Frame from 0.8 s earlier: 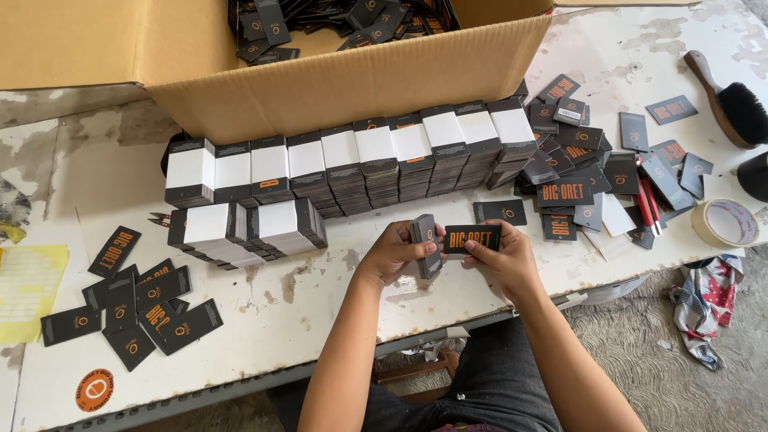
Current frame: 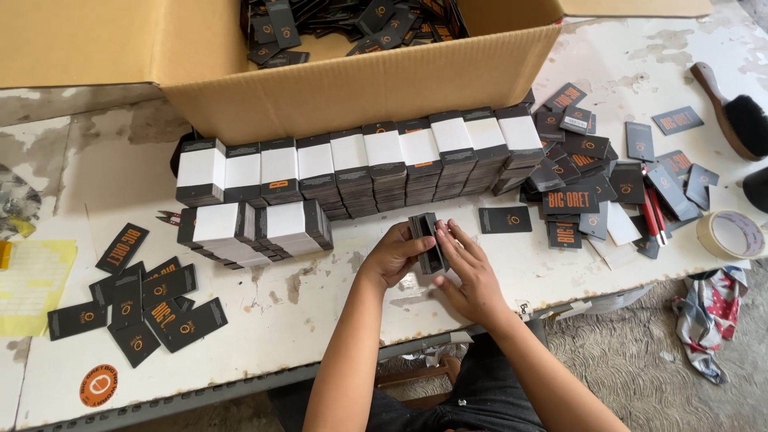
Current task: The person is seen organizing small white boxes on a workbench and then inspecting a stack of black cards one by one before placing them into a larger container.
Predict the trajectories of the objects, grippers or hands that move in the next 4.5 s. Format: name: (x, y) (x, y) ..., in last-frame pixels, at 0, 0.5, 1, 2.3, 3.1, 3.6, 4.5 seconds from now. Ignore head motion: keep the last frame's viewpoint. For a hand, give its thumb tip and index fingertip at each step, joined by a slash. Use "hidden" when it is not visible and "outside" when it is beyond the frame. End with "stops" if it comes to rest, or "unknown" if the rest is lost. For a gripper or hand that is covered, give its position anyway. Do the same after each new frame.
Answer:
stack of black cards: (424, 244) (432, 254) (435, 255) (442, 247) (440, 260) (443, 256) (430, 251)
left hand: (435, 240)/(441, 230) (450, 262)/(452, 244) (451, 271)/(452, 247) (455, 283)/(458, 252) (453, 245)/(454, 248) (455, 263)/(455, 247) (445, 264)/(449, 243)
right hand: (431, 276)/(437, 232) (430, 293)/(442, 254) (429, 283)/(448, 261) (425, 287)/(452, 260) (424, 292)/(456, 271) (425, 286)/(457, 269) (578, 212)/(611, 200)

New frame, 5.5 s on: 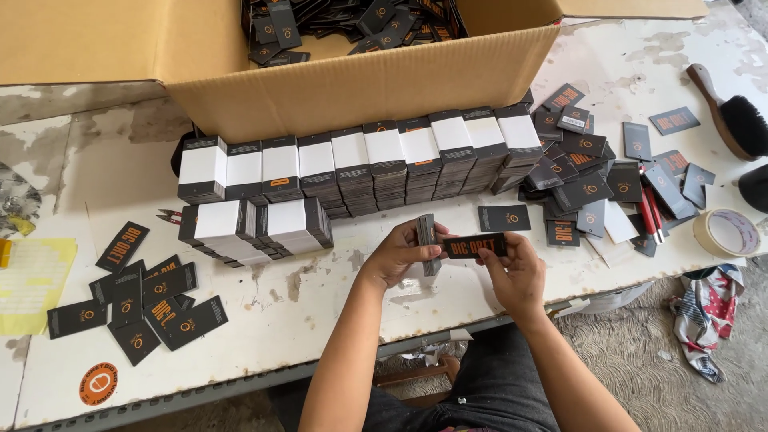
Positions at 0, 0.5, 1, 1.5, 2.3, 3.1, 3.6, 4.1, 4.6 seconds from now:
stack of black cards: (427, 244) (426, 242) (426, 241) (430, 246) (426, 244) (426, 242) (428, 252) (432, 251) (438, 255)
black card with orange print: (474, 246) (473, 241) (444, 235) (459, 237) (483, 241) (535, 232) stops
black card with orange logo: (582, 192) (582, 192) (582, 192) (582, 192) (582, 192) (612, 195) (448, 244) hidden hidden
left hand: (440, 251)/(443, 232) (441, 244)/(442, 231) (441, 244)/(444, 229) (446, 252)/(449, 238) (440, 251)/(449, 238) (434, 247)/(446, 236) (442, 264)/(451, 242) (448, 262)/(452, 243) (449, 267)/(455, 244)
right hand: (484, 252)/(493, 239) (483, 245)/(493, 233) (458, 250)/(454, 230) (423, 279)/(437, 240) (464, 266)/(486, 231) (616, 203)/(643, 194) (454, 245)/(461, 216) (425, 291)/(443, 236) (425, 287)/(440, 223)

